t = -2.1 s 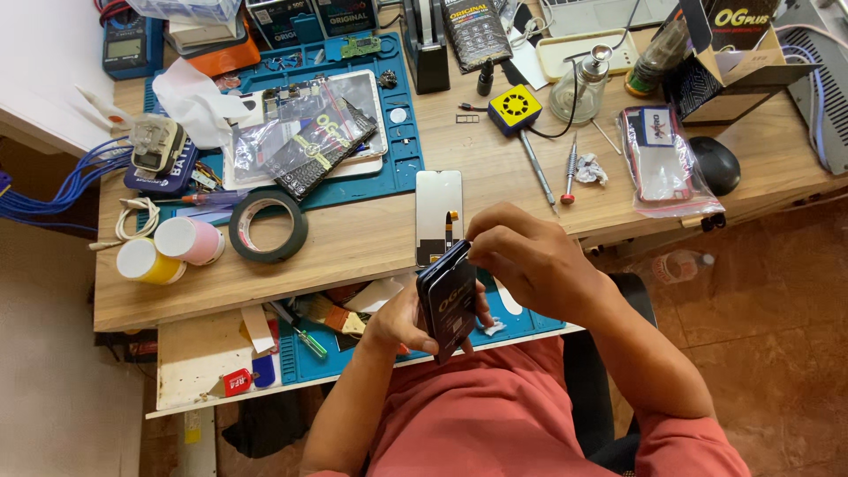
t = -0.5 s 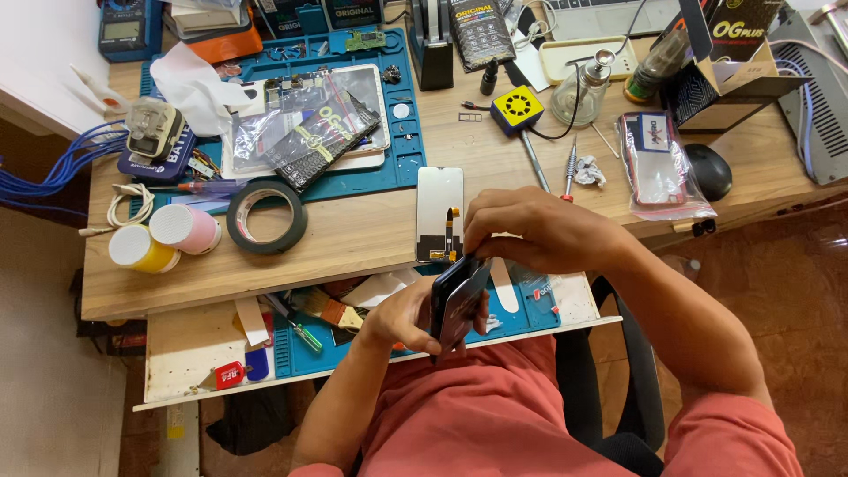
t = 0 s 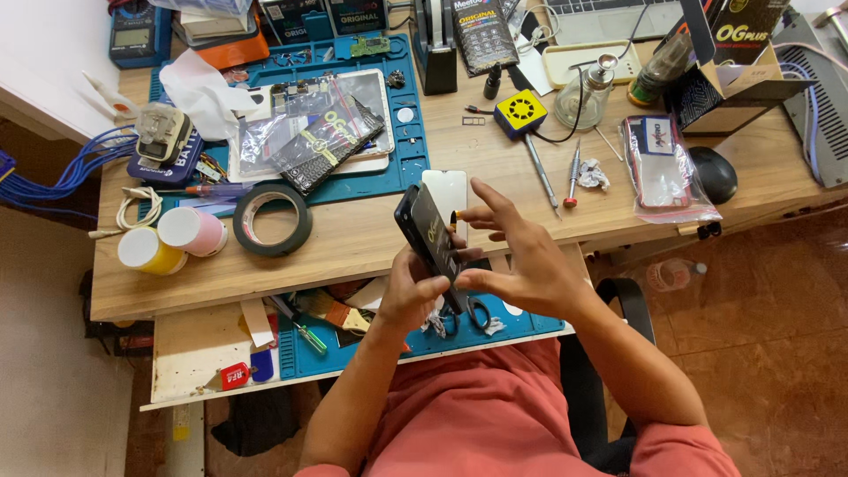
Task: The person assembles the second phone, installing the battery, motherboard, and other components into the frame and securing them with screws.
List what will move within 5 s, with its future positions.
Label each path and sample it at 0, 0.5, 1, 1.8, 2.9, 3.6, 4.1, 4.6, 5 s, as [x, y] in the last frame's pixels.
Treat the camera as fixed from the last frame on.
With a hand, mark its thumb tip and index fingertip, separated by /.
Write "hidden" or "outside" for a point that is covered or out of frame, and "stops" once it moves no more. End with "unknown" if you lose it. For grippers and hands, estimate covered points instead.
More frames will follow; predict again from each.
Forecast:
black phone with OG Plus screen: [432, 244] [438, 239] [447, 243] [447, 235] [440, 209] [434, 206] [435, 202] [424, 199] [413, 198]
left hand: [453, 283]/[455, 229] [460, 272]/[449, 224] [425, 234]/[424, 186] [420, 224]/[419, 193] [411, 208]/[394, 183] [413, 207]/[391, 180] [417, 206]/[397, 182] [390, 205]/[374, 179] [365, 203]/[361, 175]
right hand: [455, 283]/[472, 181] [457, 298]/[474, 184] [477, 301]/[480, 190] [489, 281]/[478, 183] [467, 239]/[464, 230] [446, 233]/[443, 222] [431, 219]/[433, 218] [463, 212]/[463, 217] [483, 213]/[480, 210]

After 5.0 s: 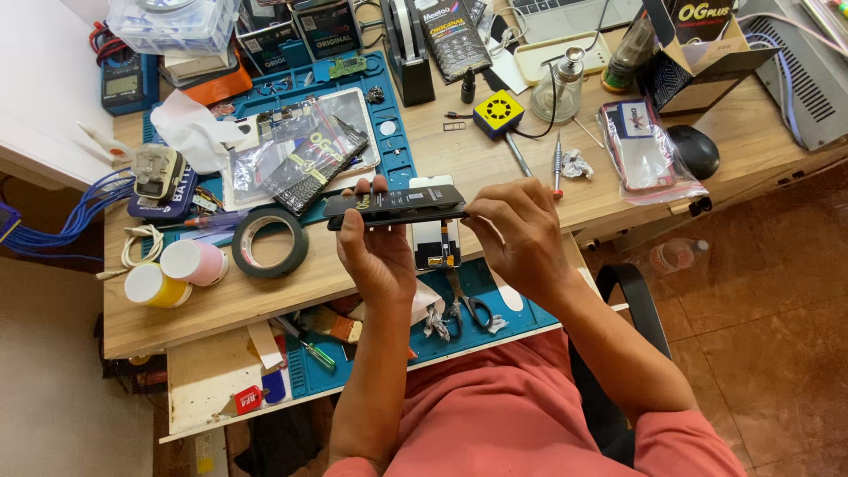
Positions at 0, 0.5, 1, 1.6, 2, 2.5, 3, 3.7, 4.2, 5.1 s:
black phone with OG Plus screen: [396, 207] [395, 213] [444, 239] [453, 246] [452, 244] [453, 270] [456, 254] [450, 230] [444, 221] [440, 230]
left hand: [351, 216]/[346, 191] [352, 217]/[348, 195] [418, 227]/[415, 197] [428, 233]/[422, 198] [424, 274]/[413, 186] [423, 260]/[480, 276] [419, 285]/[468, 258] [406, 257]/[446, 239] [416, 235]/[447, 228] [420, 233]/[458, 226]
right hand: [464, 213]/[461, 211] [459, 243]/[463, 229] [460, 271]/[441, 187] [470, 289]/[443, 192] [471, 294]/[439, 175] [472, 259]/[425, 282] [446, 303]/[429, 289] [483, 197]/[483, 198] [461, 191]/[470, 187] [446, 205]/[453, 204]

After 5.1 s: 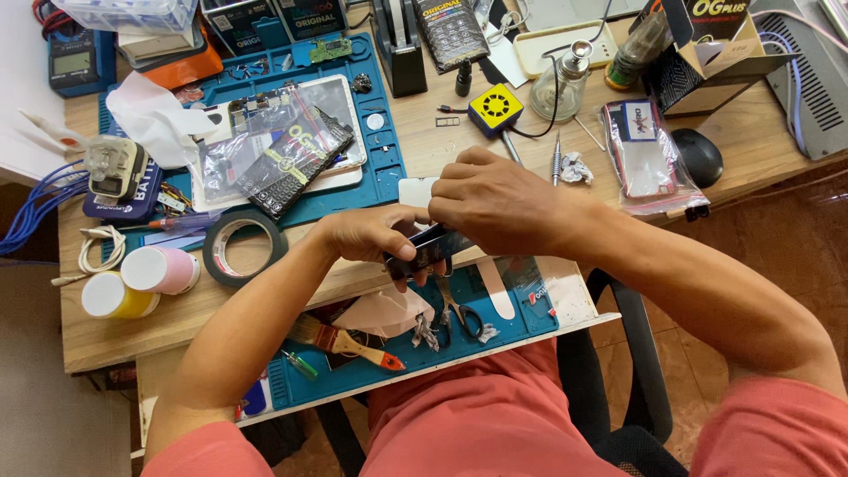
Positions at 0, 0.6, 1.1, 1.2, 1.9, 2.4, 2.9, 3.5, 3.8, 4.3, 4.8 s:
black phone with OG Plus screen: [435, 246] [424, 256] [425, 260] [429, 261] [458, 294] [477, 262] [467, 207] [468, 214] [462, 207] stops
left hand: [414, 254]/[454, 239] [420, 261]/[451, 239] [421, 261]/[454, 244] [423, 261]/[454, 248] [411, 310]/[448, 300] [391, 158]/[465, 235] [485, 212]/[470, 189] [485, 213]/[476, 201] [485, 209]/[470, 192] [489, 246]/[454, 166] [489, 251]/[454, 167]
right hand: [442, 218]/[450, 218] [420, 231]/[422, 236] [421, 235]/[421, 239] [418, 236]/[421, 243] [500, 310]/[423, 236] [518, 296]/[440, 201] [471, 238]/[476, 171] [490, 232]/[483, 183] [481, 242]/[468, 201] [477, 263]/[473, 208] [476, 261]/[474, 212]

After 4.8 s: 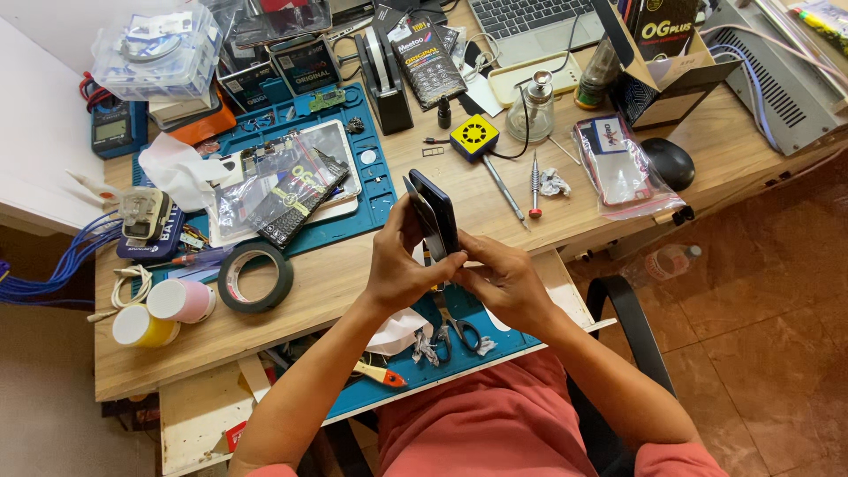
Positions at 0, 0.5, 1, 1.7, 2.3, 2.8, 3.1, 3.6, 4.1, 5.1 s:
black phone with OG Plus screen: [436, 223] [440, 220] [445, 223] [462, 205] [456, 206] [453, 216] [450, 230] [450, 245] [416, 250] [428, 268]
left hand: [464, 260]/[426, 188] [473, 247]/[430, 184] [438, 214]/[424, 177] [425, 217]/[432, 172] [420, 210]/[428, 168] [422, 213]/[429, 178] [409, 203]/[419, 183] [400, 249]/[419, 194] [419, 249]/[413, 224] [456, 299]/[440, 244]
right hand: [453, 270]/[446, 226] [455, 269]/[453, 220] [461, 262]/[455, 217] [477, 211]/[454, 197] [474, 215]/[449, 198] [467, 229]/[443, 196] [464, 244]/[453, 197] [468, 257]/[453, 206] [434, 287]/[427, 248] [414, 271]/[396, 194]

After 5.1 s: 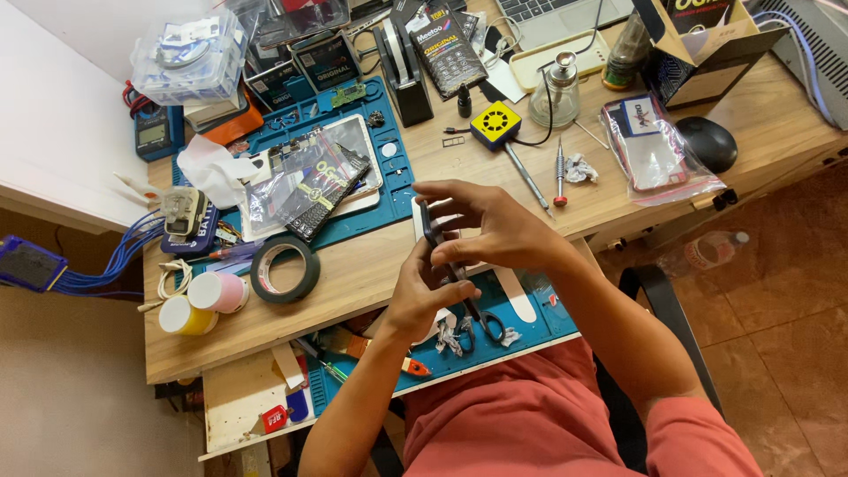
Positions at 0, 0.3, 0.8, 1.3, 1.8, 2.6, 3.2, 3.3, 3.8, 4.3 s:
black phone with OG Plus screen: [447, 258] [447, 263] [448, 262] [434, 228] [429, 223] [407, 211] [400, 214] [398, 214] [395, 214] [389, 214]
left hand: [476, 290]/[459, 234] [471, 283]/[456, 233] [471, 278]/[457, 236] [475, 245]/[445, 218] [468, 238]/[439, 210] [406, 208]/[420, 194] [414, 214]/[406, 197] [414, 215]/[403, 197] [401, 214]/[399, 195] [386, 215]/[398, 196]
right hand: [431, 261]/[414, 185] [428, 251]/[412, 202] [428, 248]/[418, 207] [430, 233]/[435, 226] [424, 237]/[432, 224] [453, 249]/[460, 240] [450, 237]/[453, 235] [450, 235]/[451, 236] [446, 242]/[448, 238] [445, 250]/[452, 240]

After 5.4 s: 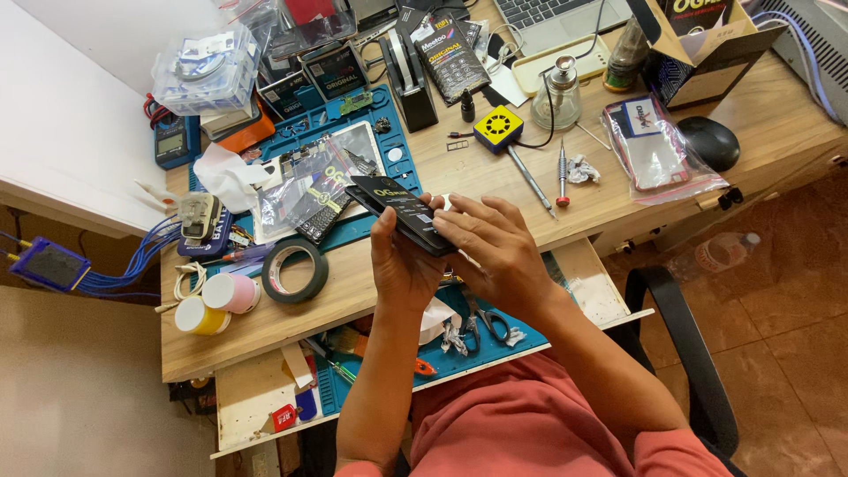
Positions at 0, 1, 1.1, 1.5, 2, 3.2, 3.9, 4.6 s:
black phone with OG Plus screen: [403, 215] [404, 212] [405, 213] [410, 202] [426, 192] [440, 138] [437, 129] [422, 241]
left hand: [387, 213]/[423, 198] [385, 217]/[442, 196] [386, 219]/[437, 195] [382, 182]/[433, 203] [399, 165]/[435, 185] [426, 121]/[449, 122] [428, 124]/[448, 113] [425, 239]/[377, 190]
right hand: [442, 250]/[430, 222] [439, 247]/[428, 228] [437, 250]/[427, 230] [417, 260]/[420, 232] [423, 245]/[433, 210] [459, 185]/[437, 170] [435, 195]/[448, 152] [445, 262]/[445, 221]

